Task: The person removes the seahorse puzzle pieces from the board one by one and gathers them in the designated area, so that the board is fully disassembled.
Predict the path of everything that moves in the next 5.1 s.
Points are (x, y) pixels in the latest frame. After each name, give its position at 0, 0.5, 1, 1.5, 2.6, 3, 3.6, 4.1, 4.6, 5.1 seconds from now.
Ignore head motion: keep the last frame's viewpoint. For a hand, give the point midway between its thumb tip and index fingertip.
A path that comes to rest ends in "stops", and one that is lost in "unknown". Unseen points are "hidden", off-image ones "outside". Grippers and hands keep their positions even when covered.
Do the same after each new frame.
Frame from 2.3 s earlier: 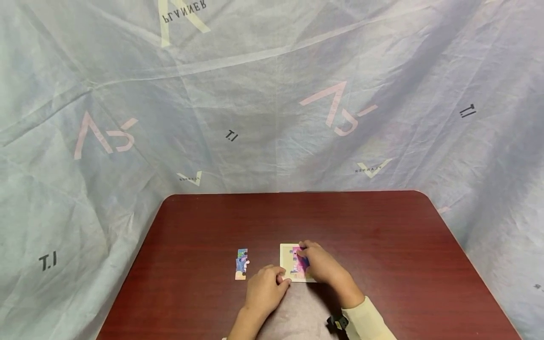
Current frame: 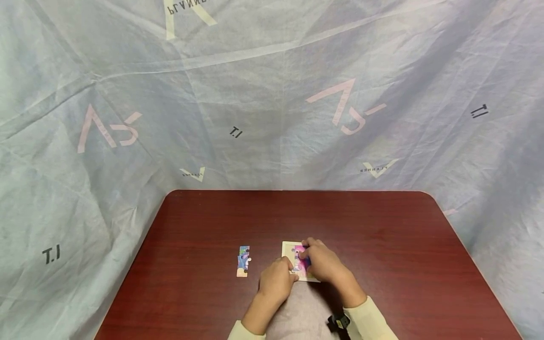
peach and pink puzzle piece: (301, 274) (301, 274) (301, 274) (300, 273) (300, 271) (299, 271) (292, 271) (285, 271) (274, 271) (263, 274)
left hand: (298, 274) (297, 274) (299, 275) (299, 274) (299, 275) (297, 272) (290, 272) (282, 272) (269, 273) (257, 275)

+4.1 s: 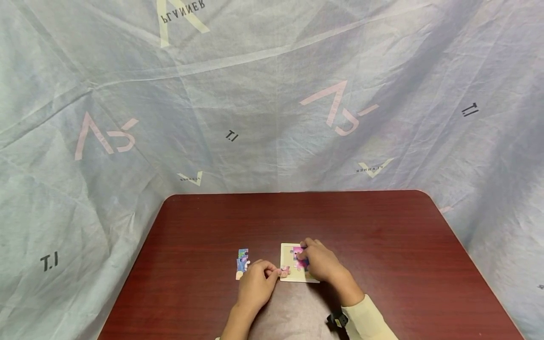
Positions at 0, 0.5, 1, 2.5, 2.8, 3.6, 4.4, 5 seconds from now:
peach and pink puzzle piece: (284, 272) (272, 273) (261, 275) (251, 278) (252, 278) hidden hidden (253, 278)
left hand: (281, 274) (268, 275) (256, 277) (246, 277) (246, 277) (268, 277) (289, 277) (298, 275)

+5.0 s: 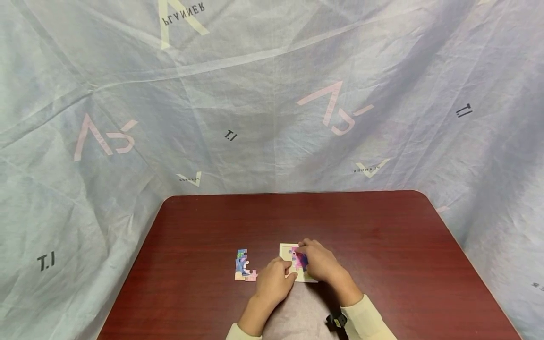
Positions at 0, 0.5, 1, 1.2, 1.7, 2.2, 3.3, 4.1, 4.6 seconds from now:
pink and white puzzle piece: (298, 263) (298, 263) (298, 263) (297, 262) (298, 261) (297, 260) (286, 261) (277, 260) (269, 260)
left hand: (296, 274) (296, 268) (296, 268) (296, 267) (296, 264) (296, 264) (283, 264) (275, 264) (267, 266)

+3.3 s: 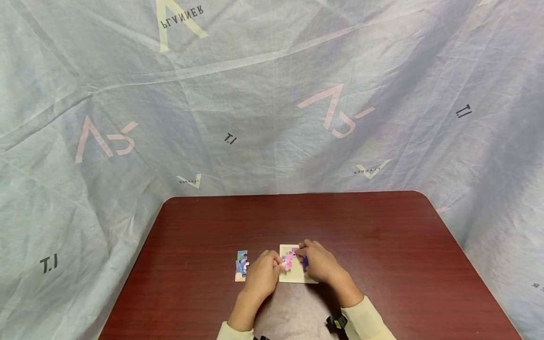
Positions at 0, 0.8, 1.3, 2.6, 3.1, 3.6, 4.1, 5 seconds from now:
pink and white puzzle piece: (286, 263) (277, 261) (269, 261) (251, 263) stops
left hand: (283, 266) (275, 266) (267, 267) (249, 268) (248, 268) (248, 267) (248, 267) (271, 266)

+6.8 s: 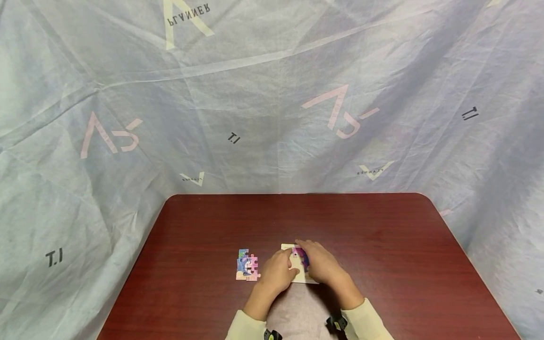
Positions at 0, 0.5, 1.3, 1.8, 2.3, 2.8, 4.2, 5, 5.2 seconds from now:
left hand: (297, 260) (298, 260) (298, 261) (298, 260) (298, 261) (298, 263) (297, 256) (288, 257) (286, 255)
right hand: (307, 255) (309, 257) (307, 268) stops

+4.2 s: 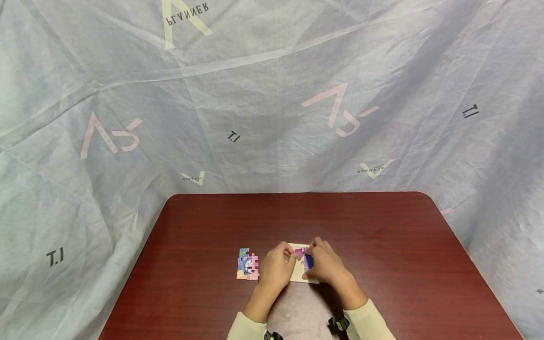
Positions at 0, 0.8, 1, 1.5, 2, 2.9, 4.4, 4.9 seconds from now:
bright pink puzzle piece: (298, 253) (292, 254) (289, 254) (281, 254) (273, 253) (256, 249) stops
left hand: (297, 255) (289, 255) (286, 254) (278, 254) (270, 253) (252, 250) (249, 251) (271, 256)

